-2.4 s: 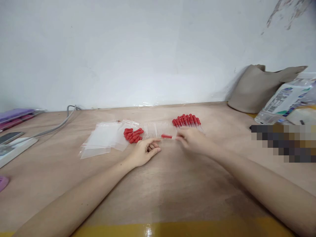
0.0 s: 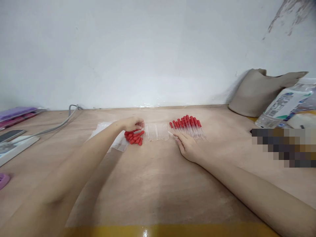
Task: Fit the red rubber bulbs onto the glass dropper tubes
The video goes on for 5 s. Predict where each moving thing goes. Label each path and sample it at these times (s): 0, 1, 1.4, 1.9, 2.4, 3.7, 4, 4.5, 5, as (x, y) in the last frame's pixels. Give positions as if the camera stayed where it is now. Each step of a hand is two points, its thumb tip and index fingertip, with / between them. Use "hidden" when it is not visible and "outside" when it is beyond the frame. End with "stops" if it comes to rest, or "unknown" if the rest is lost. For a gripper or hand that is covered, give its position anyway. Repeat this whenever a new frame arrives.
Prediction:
red rubber bulb: (139, 127) (158, 144) (158, 145) (159, 150) (157, 147) (168, 143) (179, 123) hidden hidden
clear glass dropper tube: (173, 135) (169, 142) (168, 146) (168, 148) (169, 147) (179, 143) (183, 131) hidden hidden
left hand: (140, 128)/(143, 128) (161, 147)/(162, 143) (162, 147)/(163, 148) (163, 151)/(163, 152) (163, 149)/(163, 150) (163, 152)/(162, 146) (163, 152)/(163, 148) stops
right hand: (177, 140)/(172, 136) (174, 145)/(171, 145) (172, 147)/(170, 149) (173, 148)/(170, 150) (175, 148)/(173, 150) (180, 142)/(182, 146) (182, 127)/(186, 133) (171, 128)/(175, 131) (169, 130)/(168, 130)

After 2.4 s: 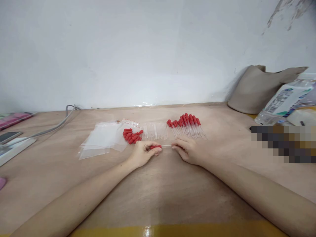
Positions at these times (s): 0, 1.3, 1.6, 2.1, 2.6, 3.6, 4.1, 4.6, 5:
red rubber bulb: (156, 147) (168, 142) (178, 122) hidden hidden hidden hidden hidden hidden
clear glass dropper tube: (168, 146) (178, 141) (182, 130) hidden hidden hidden hidden hidden hidden
red rubber bulb: hidden hidden hidden hidden hidden (140, 128) (150, 138) (153, 144) (155, 144)
left hand: (162, 149)/(162, 149) (162, 151)/(161, 145) (162, 152)/(162, 147) (162, 152)/(163, 147) (162, 152)/(163, 148) (142, 131)/(142, 130) (153, 140)/(153, 138) (157, 146)/(156, 141) (158, 146)/(160, 146)
right hand: (175, 146)/(172, 149) (179, 141)/(181, 145) (181, 126)/(185, 131) (170, 127)/(174, 130) (168, 129)/(167, 128) (176, 144)/(171, 143) (177, 142)/(172, 142) (173, 146)/(165, 142) (171, 147)/(164, 145)

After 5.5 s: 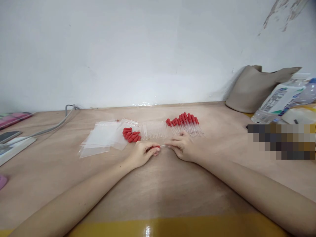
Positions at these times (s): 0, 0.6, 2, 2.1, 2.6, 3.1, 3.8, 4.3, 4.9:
red rubber bulb: (156, 147) (154, 145) (175, 121) (176, 118) hidden hidden hidden hidden hidden
clear glass dropper tube: (166, 145) (165, 145) (180, 129) (180, 127) hidden hidden hidden hidden hidden
red rubber bulb: hidden hidden hidden hidden hidden hidden hidden (131, 131) (158, 147)
left hand: (159, 148)/(161, 149) (159, 147)/(160, 145) (158, 149)/(161, 141) (158, 149)/(161, 146) (159, 149)/(161, 149) (159, 150)/(161, 150) (141, 131)/(142, 131) (136, 131)/(134, 133) (156, 148)/(157, 148)
right hand: (170, 145)/(164, 145) (171, 145)/(169, 146) (179, 128)/(181, 133) (180, 124)/(183, 130) (173, 124)/(179, 129) (169, 128)/(169, 127) (176, 136)/(172, 133) (176, 139)/(172, 138) (178, 139)/(176, 140)

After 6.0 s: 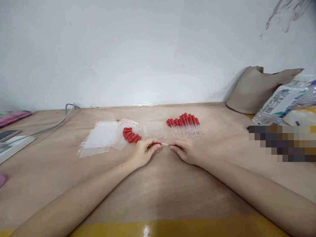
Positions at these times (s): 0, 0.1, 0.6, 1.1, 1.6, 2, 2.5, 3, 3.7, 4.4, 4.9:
red rubber bulb: (157, 144) (158, 146) (157, 147) (158, 147) (157, 147) (157, 148) (157, 149) (164, 132) (179, 120) hidden hidden
clear glass dropper tube: (167, 144) (168, 146) (168, 147) (168, 146) (168, 146) (167, 148) (167, 149) (174, 136) hidden hidden hidden
left hand: (160, 146)/(161, 146) (160, 147)/(162, 148) (161, 148)/(163, 150) (161, 148)/(163, 147) (161, 149)/(162, 148) (162, 151)/(163, 149) (162, 152)/(163, 150) (159, 147)/(159, 136) (161, 150)/(162, 149) (154, 144)/(154, 144) (137, 136)/(133, 141)
right hand: (172, 147)/(169, 147) (172, 147)/(169, 148) (175, 146)/(172, 149) (174, 146)/(170, 147) (173, 146)/(171, 148) (169, 148)/(169, 151) (167, 148)/(171, 156) (175, 136)/(175, 141) (177, 123)/(180, 126) (166, 126)/(168, 127) (176, 137)/(178, 138)

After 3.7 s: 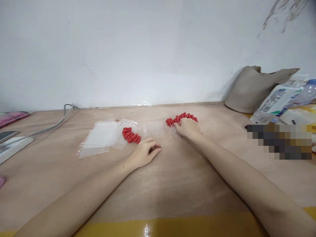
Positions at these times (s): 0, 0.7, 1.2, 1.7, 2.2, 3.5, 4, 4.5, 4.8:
red rubber bulb: hidden hidden (133, 134) (148, 137) (156, 144) (157, 146) (157, 147) (157, 148) (160, 145)
clear glass dropper tube: hidden hidden (172, 132) (172, 135) (167, 140) (167, 146) (168, 147) (168, 147) (170, 145)
left hand: (160, 149)/(162, 149) (153, 143)/(153, 144) (136, 135)/(132, 141) (148, 139)/(146, 140) (158, 144)/(159, 145) (161, 148)/(162, 147) (162, 149)/(162, 147) (162, 150)/(162, 147) (160, 148)/(162, 140)
right hand: (176, 123)/(180, 126) (166, 126)/(167, 126) (176, 136)/(178, 138) (177, 138)/(172, 136) (173, 143)/(171, 143) (172, 146)/(169, 148) (172, 147)/(171, 149) (168, 146)/(170, 151) (172, 145)/(172, 147)

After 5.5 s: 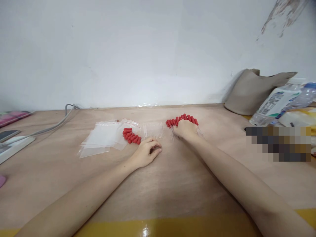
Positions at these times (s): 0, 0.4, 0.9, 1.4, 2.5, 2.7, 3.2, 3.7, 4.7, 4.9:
red rubber bulb: hidden hidden hidden hidden (158, 149) (158, 146) (157, 143) (157, 147) (155, 152) (155, 151)
clear glass dropper tube: hidden hidden hidden (174, 131) (172, 139) (170, 140) (168, 145) (168, 147) (167, 151) (166, 150)
left hand: (161, 150)/(163, 150) (161, 150)/(163, 150) (161, 150)/(163, 150) (139, 145)/(142, 142) (162, 153)/(161, 147) (160, 146)/(161, 147) (160, 145)/(160, 144) (162, 150)/(162, 150) (161, 154)/(161, 152) (161, 154)/(161, 152)
right hand: (176, 125)/(178, 127) (165, 126)/(168, 127) (161, 130)/(163, 129) (176, 135)/(179, 136) (177, 141)/(173, 141) (175, 144)/(173, 144) (172, 149)/(170, 149) (174, 147)/(170, 148) (169, 151)/(169, 153) (168, 150)/(169, 155)

